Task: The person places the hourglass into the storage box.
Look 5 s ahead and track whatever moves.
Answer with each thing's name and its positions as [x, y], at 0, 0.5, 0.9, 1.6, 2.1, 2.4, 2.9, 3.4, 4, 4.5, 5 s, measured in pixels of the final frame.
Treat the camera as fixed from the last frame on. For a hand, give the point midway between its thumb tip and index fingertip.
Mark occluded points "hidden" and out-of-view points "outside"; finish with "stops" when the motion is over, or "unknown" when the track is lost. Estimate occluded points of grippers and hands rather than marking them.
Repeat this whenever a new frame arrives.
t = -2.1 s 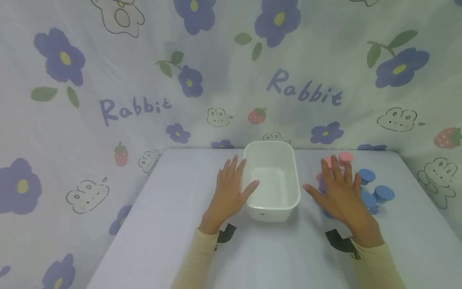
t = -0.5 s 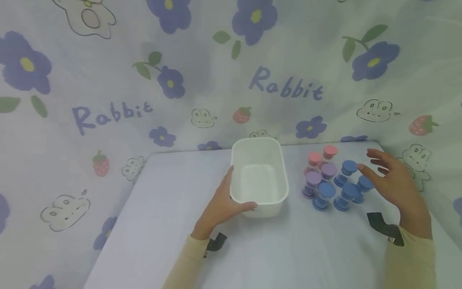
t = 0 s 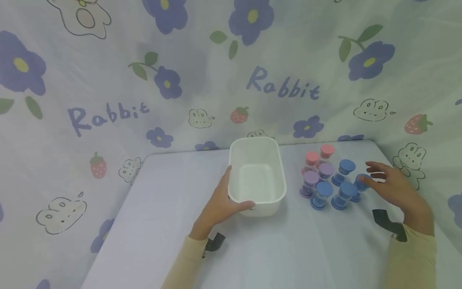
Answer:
blue hourglass: [359, 188] [360, 188] [359, 187] [358, 184] [358, 181] [359, 179] [359, 176] [363, 170] [348, 156] [317, 152] [295, 149]
right hand: [357, 170] [359, 181] [359, 181] [358, 177] [359, 174] [360, 171] [362, 167] [366, 159] [352, 142] [321, 138] [296, 136]

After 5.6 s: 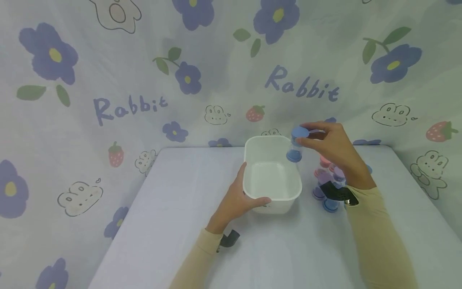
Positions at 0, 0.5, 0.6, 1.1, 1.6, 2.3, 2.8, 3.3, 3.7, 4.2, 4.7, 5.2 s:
blue hourglass: [297, 144] [283, 142] [279, 142] [267, 141] [263, 142] [259, 148] [258, 152] [258, 156] [258, 158] stops
right hand: [292, 133] [276, 132] [273, 131] [261, 131] [256, 133] [252, 139] [253, 144] [252, 148] [252, 151] stops

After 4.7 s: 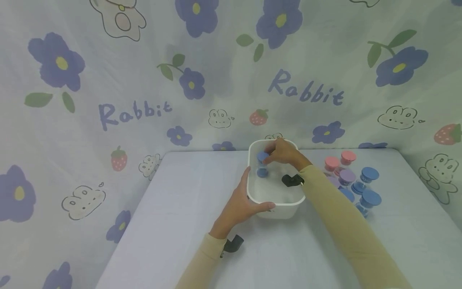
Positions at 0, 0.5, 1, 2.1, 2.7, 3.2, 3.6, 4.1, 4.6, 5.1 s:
right hand: [257, 158] [256, 158] [261, 147] [358, 148] [380, 160] [380, 168] [373, 173] [367, 176] stops

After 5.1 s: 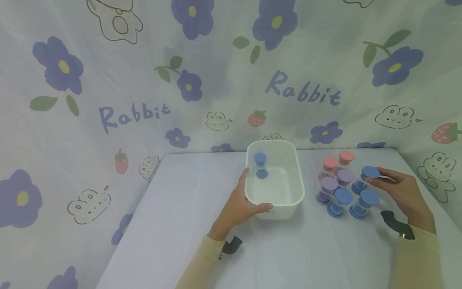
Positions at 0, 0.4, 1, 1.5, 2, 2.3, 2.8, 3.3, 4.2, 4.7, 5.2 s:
blue hourglass: [365, 179] [368, 178] [374, 174] [374, 171] [371, 167] [359, 161] [337, 154] [320, 151] [292, 148] [281, 149] [277, 152]
right hand: [366, 176] [371, 173] [376, 168] [377, 163] [374, 157] [362, 149] [338, 146] [319, 142] [287, 140] [276, 143] [271, 144]

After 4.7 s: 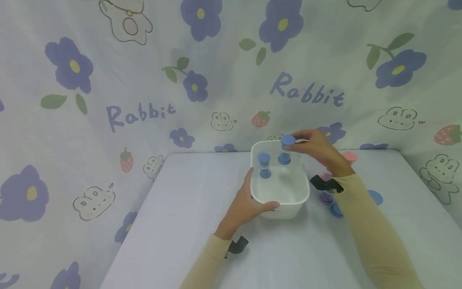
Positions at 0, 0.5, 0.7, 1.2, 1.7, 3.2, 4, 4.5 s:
blue hourglass: [286, 149] [281, 152] [279, 152] [279, 157] [278, 162] stops
right hand: [281, 143] [275, 144] [274, 145] [272, 149] [271, 156] [274, 160] [272, 154] [286, 141]

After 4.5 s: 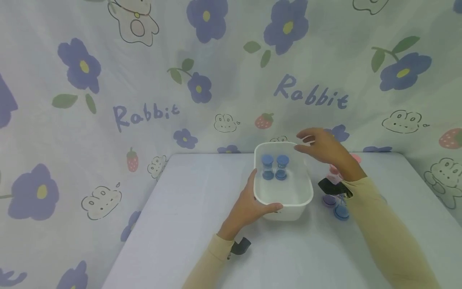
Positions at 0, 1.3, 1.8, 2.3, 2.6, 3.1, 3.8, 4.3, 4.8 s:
blue hourglass: [373, 202] [373, 202] [373, 202] [373, 202] [368, 204] [369, 205] [370, 197] [373, 186] [375, 179]
right hand: [290, 142] [365, 167] [365, 178] [362, 189] [362, 194] [366, 202] [369, 191] [372, 179] [378, 171]

